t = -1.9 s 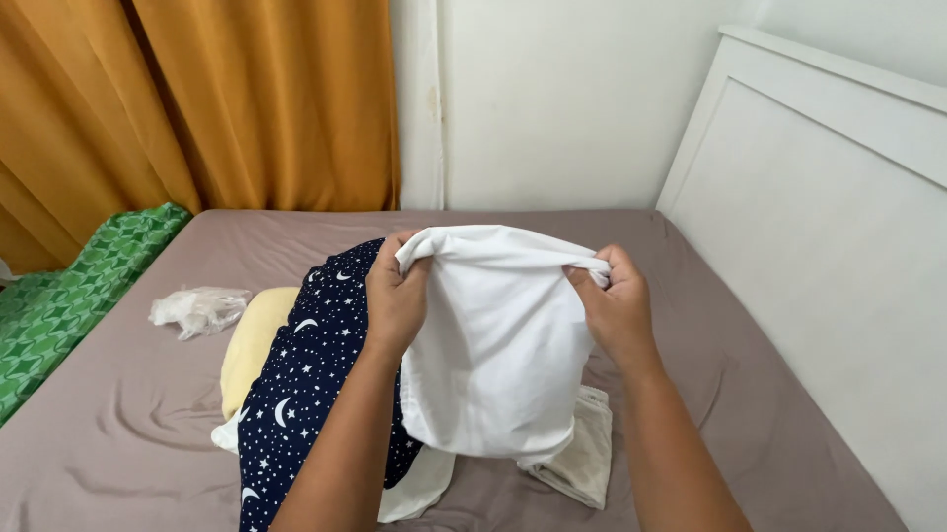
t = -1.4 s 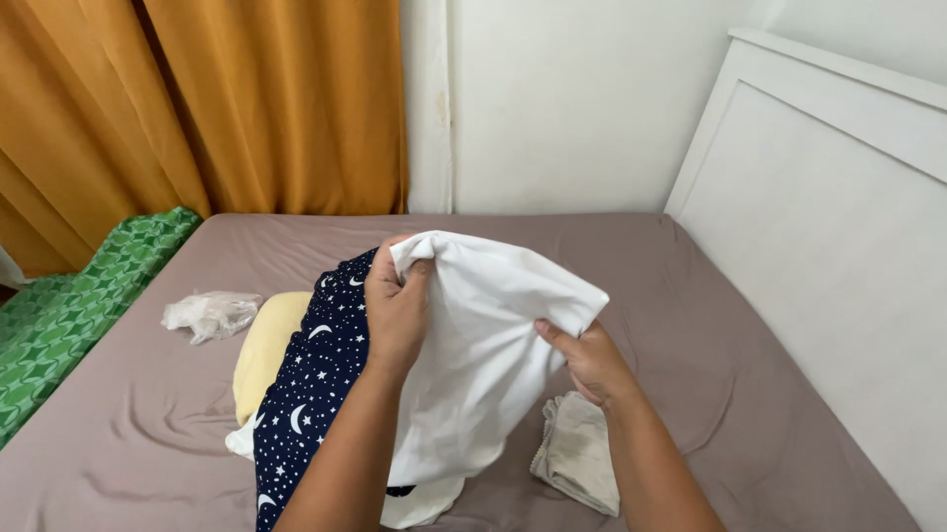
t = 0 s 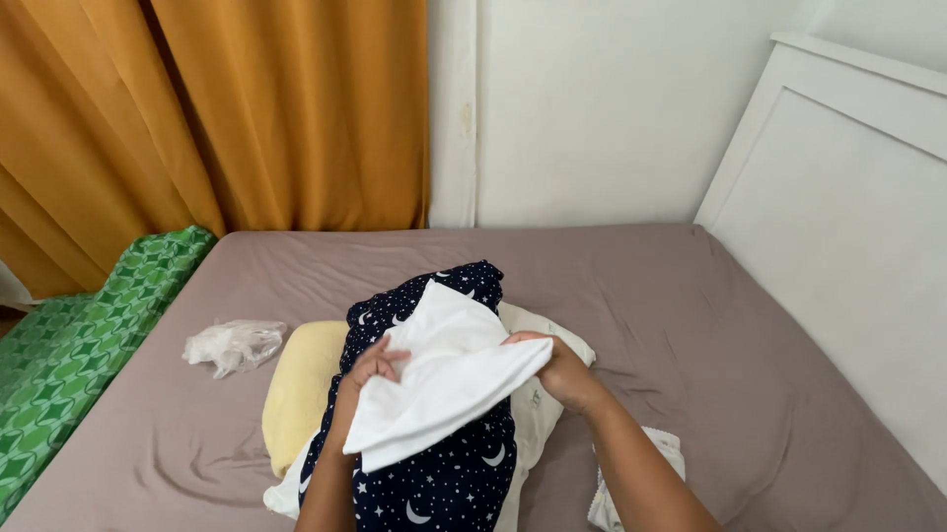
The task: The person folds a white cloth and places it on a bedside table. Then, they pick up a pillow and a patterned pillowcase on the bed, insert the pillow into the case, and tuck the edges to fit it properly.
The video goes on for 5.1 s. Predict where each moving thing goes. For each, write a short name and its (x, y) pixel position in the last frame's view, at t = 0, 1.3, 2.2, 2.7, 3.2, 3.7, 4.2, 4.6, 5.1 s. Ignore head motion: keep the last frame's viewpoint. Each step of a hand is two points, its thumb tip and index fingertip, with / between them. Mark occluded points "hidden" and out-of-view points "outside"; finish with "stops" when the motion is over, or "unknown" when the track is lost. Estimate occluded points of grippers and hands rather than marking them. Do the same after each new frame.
plain white cloth: (441, 377) (466, 392) (569, 439) (707, 482) outside outside outside outside outside
left hand: (396, 379)/(397, 381) (460, 395)/(393, 361) (505, 398)/(504, 385) (615, 409)/(613, 394) (910, 513)/(856, 471) outside outside outside outside
right hand: (516, 355)/(498, 347) (491, 379)/(537, 365) (639, 422)/(628, 407) (815, 489)/(803, 454) outside outside outside unknown

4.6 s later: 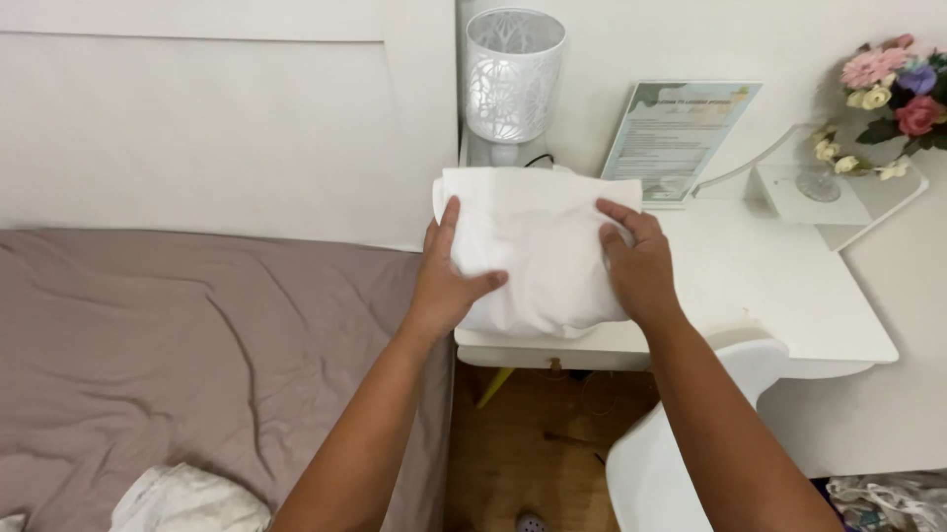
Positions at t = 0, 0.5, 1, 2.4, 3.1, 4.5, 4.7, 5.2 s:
plain white cloth: (537, 248) (536, 264) (524, 279) (514, 292) (506, 278) (506, 278) (506, 278) hidden
left hand: (506, 276)/(452, 197) (509, 268)/(467, 229) (505, 276)/(469, 250) (501, 295)/(475, 271) (502, 279)/(478, 256) outside outside outside
right hand: (606, 227)/(598, 203) (573, 250)/(577, 227) (541, 283)/(562, 249) (522, 305)/(551, 269) (520, 306)/(537, 262) outside outside outside

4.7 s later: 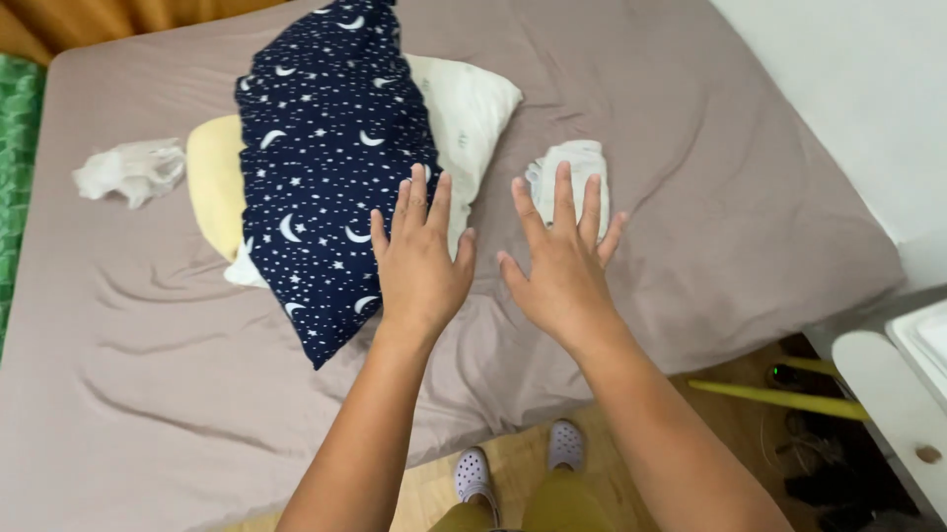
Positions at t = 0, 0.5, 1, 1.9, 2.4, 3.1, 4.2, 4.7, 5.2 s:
navy moon-and-star pillow: (333, 170) (333, 170) (333, 170) (399, 170) (464, 164) (554, 158) (600, 184) stops
white pillow with green logos: (462, 140) (462, 140) (462, 140) (329, 229) (390, 212) (448, 164) (450, 174) (455, 176) (456, 178)
left hand: (469, 236)/(442, 175) (381, 233)/(335, 180) (277, 246)/(213, 204) (316, 269)/(273, 246) (387, 251)/(362, 198) (522, 224)/(502, 174) (381, 198)/(328, 144) (354, 208)/(301, 159) (375, 214)/(335, 170)
right hand: (499, 263)/(516, 182) (408, 240)/(401, 164) (306, 242)/(287, 175) (308, 254)/(309, 197) (393, 191)/(414, 174) (421, 204)/(423, 154) (443, 194)/(448, 151) (433, 183)/(404, 156) (400, 208)/(415, 153)

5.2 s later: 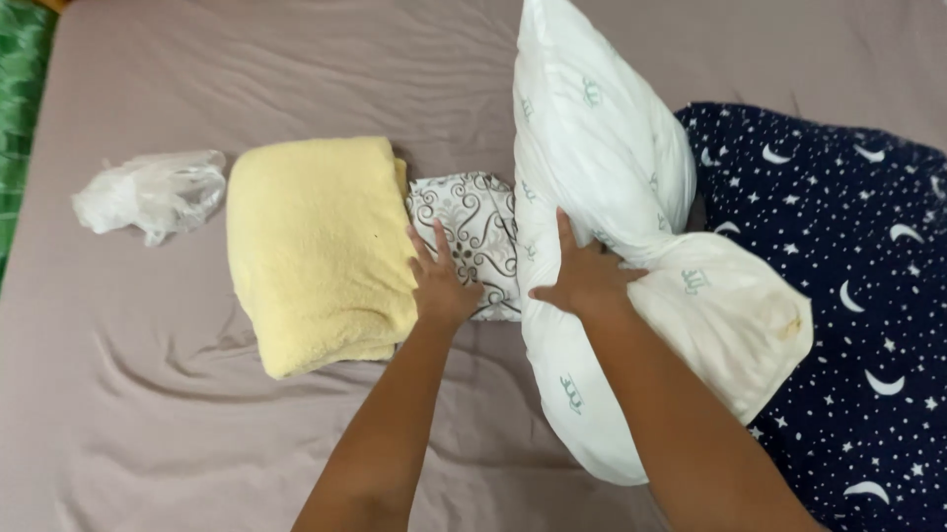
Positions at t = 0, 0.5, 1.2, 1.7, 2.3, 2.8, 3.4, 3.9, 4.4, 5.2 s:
white pillow with green logos: (614, 251) (603, 251) (624, 245) (579, 285) (585, 412) stops
swirl-patterned pillowcase: (471, 241) (471, 241) (439, 245) (343, 203) (490, 263) (569, 302) (598, 339) (782, 357) (711, 322) (643, 357)
left hand: (483, 291)/(433, 219) (450, 291)/(457, 256) (429, 279)/(435, 274) (387, 234)/(396, 213) (509, 335)/(518, 282) (517, 295)/(508, 251) (537, 339)/(574, 293) (695, 485)/(693, 355) (511, 273)/(529, 232) (529, 305)/(538, 279)
right hand: (530, 297)/(564, 211) (528, 288)/(557, 205) (571, 257)/(585, 220) (638, 206)/(658, 178) (567, 270)/(560, 243) (654, 290)/(615, 278) (743, 341)/(754, 271) (736, 324)/(695, 292) (828, 268)/(787, 231) (811, 277)/(777, 244)

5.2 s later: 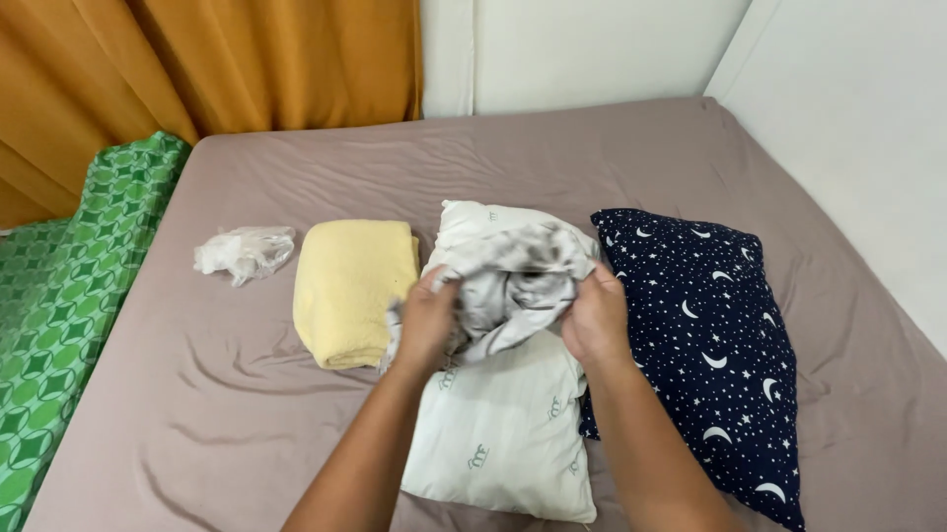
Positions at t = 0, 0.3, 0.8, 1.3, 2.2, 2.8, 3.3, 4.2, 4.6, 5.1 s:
swirl-patterned pillowcase: (503, 291) (499, 320) (499, 325) (501, 278) (507, 273) (502, 250) (519, 227) (510, 254) (509, 232) (509, 234)
left hand: (459, 281)/(465, 272) (432, 246)/(446, 248) (394, 228)/(414, 236) (401, 220)/(393, 199) (473, 305)/(469, 318) (506, 232)/(525, 237) (535, 198)/(542, 194) (498, 285)/(499, 258) (487, 226)/(489, 218) (500, 267)/(498, 251)
right hand: (575, 259)/(562, 247) (593, 241)/(581, 238) (620, 224)/(601, 233) (649, 213)/(612, 199) (637, 233)/(613, 213) (572, 258)/(561, 266) (564, 234)/(558, 231) (548, 307)/(557, 293) (562, 249)/(559, 246) (560, 265)/(558, 263)

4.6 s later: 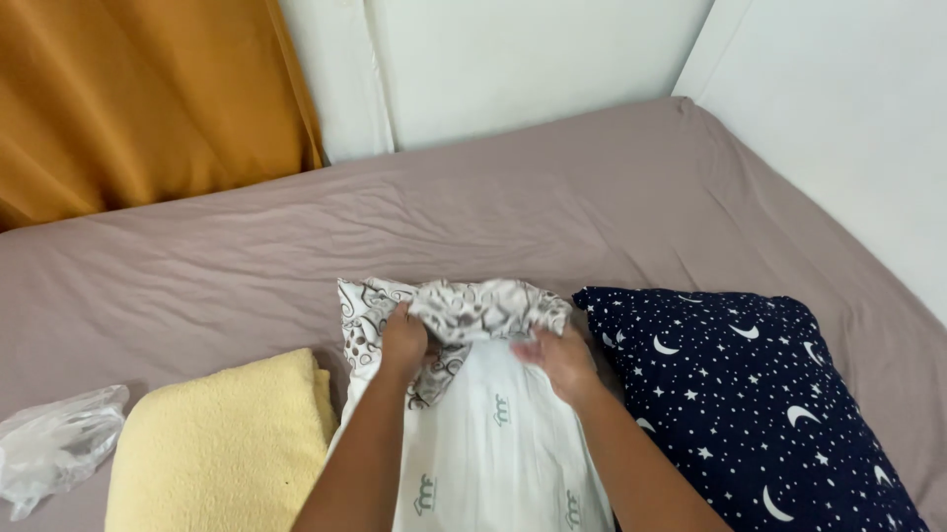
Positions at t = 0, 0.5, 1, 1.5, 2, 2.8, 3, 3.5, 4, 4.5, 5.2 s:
white pillow with green logos: (481, 451) (481, 451) (477, 399) (473, 421) (456, 458) outside outside outside outside outside outside
swirl-patterned pillowcase: (451, 318) (453, 317) (466, 258) (462, 302) (419, 322) (276, 351) (291, 365) (278, 416) (266, 408) (177, 289) (353, 307)
left hand: (415, 318)/(417, 300) (444, 380)/(439, 349) (449, 260)/(439, 260) (410, 364)/(410, 345) (356, 405)/(352, 387) (165, 490)/(160, 459) (206, 495)/(186, 469) outside/(135, 516) (229, 425)/(228, 378) (143, 182)/outside (297, 275)/(300, 275)
right hand: (536, 334)/(530, 326) (536, 353)/(531, 347) (553, 309)/(557, 287) (546, 351)/(548, 349) (510, 339)/(536, 338) (483, 358)/(489, 320) (459, 378)/(465, 341) (436, 412)/(452, 372) (476, 432)/(501, 368) (420, 495)/(424, 435) (391, 528)/(398, 487)

